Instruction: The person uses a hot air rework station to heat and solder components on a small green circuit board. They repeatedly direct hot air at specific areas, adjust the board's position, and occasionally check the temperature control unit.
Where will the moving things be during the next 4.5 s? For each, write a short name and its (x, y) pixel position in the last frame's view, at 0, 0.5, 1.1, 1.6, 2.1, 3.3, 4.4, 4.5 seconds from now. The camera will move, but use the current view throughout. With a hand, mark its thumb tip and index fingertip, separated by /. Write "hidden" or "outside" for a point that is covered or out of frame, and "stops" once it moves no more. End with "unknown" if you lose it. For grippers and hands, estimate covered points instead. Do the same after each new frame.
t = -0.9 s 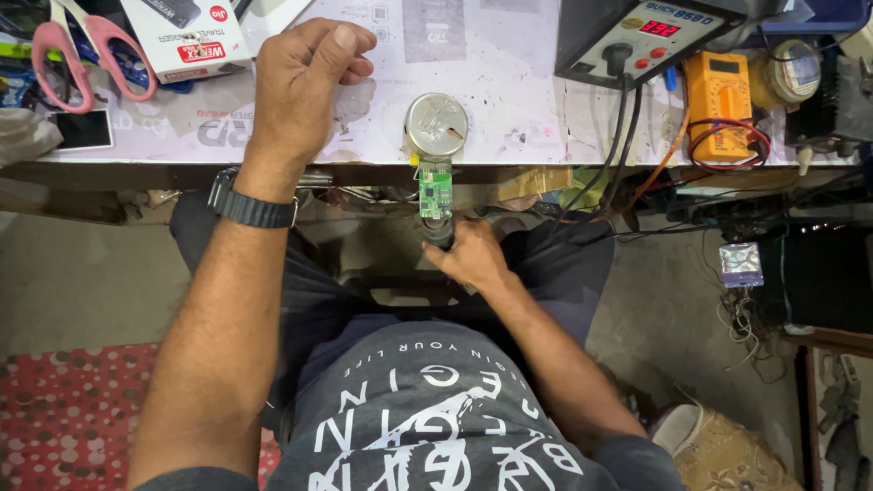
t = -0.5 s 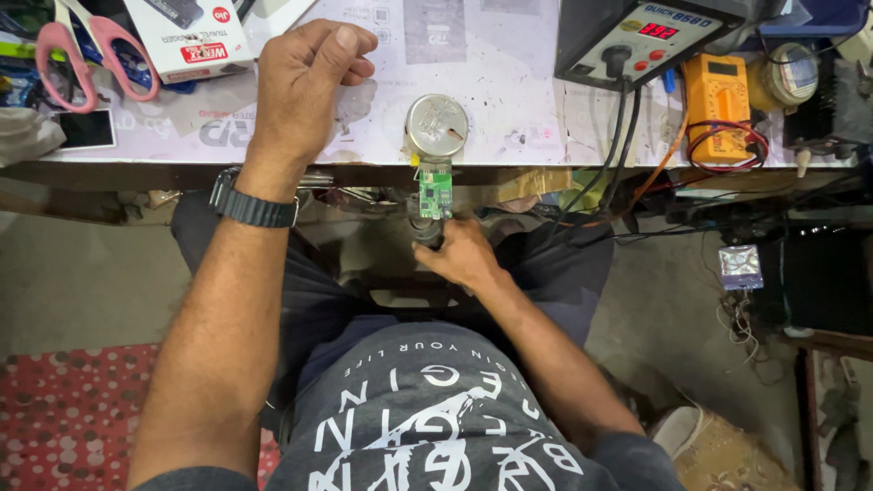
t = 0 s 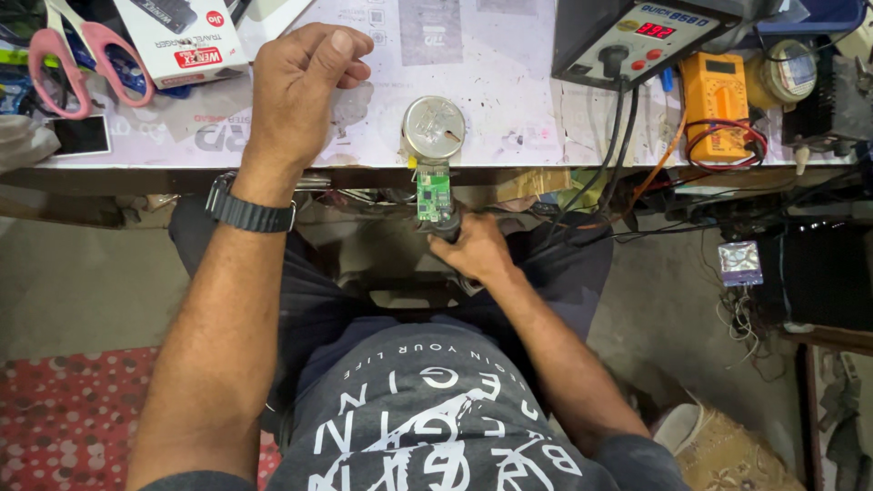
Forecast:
black hot air gun with metal nozzle: (446, 229) (447, 230) (446, 236) (436, 239) (444, 241) (458, 237) (456, 249) (454, 249)
right hand: (431, 239)/(435, 218) (433, 241)/(439, 216) (432, 248)/(444, 225) (425, 252)/(440, 227) (432, 256)/(449, 233) (444, 251)/(455, 224) (443, 264)/(451, 246) (444, 264)/(452, 248)

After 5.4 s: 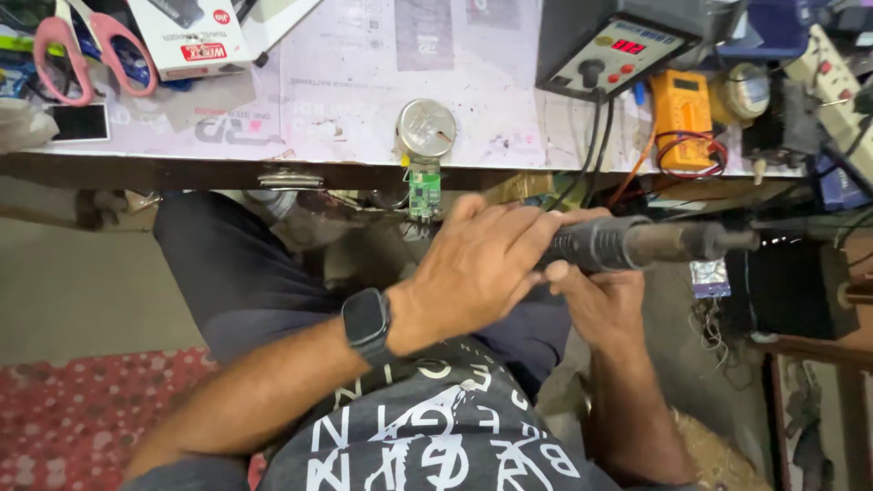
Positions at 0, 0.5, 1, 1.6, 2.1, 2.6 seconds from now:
black hot air gun with metal nozzle: (580, 245) (674, 267) (724, 205) (582, 170) (578, 156) (582, 160)
left hand: (542, 275)/(554, 218) (649, 232)/(700, 205) (486, 49)/(480, 31) (368, 57)/(361, 74) (373, 64)/(368, 71) (374, 68)/(371, 74)
right hand: (545, 261)/(560, 221) (722, 255)/(652, 214) (678, 254)/(703, 162) (532, 196)/(575, 126) (514, 195)/(559, 127) (516, 197)/(560, 137)

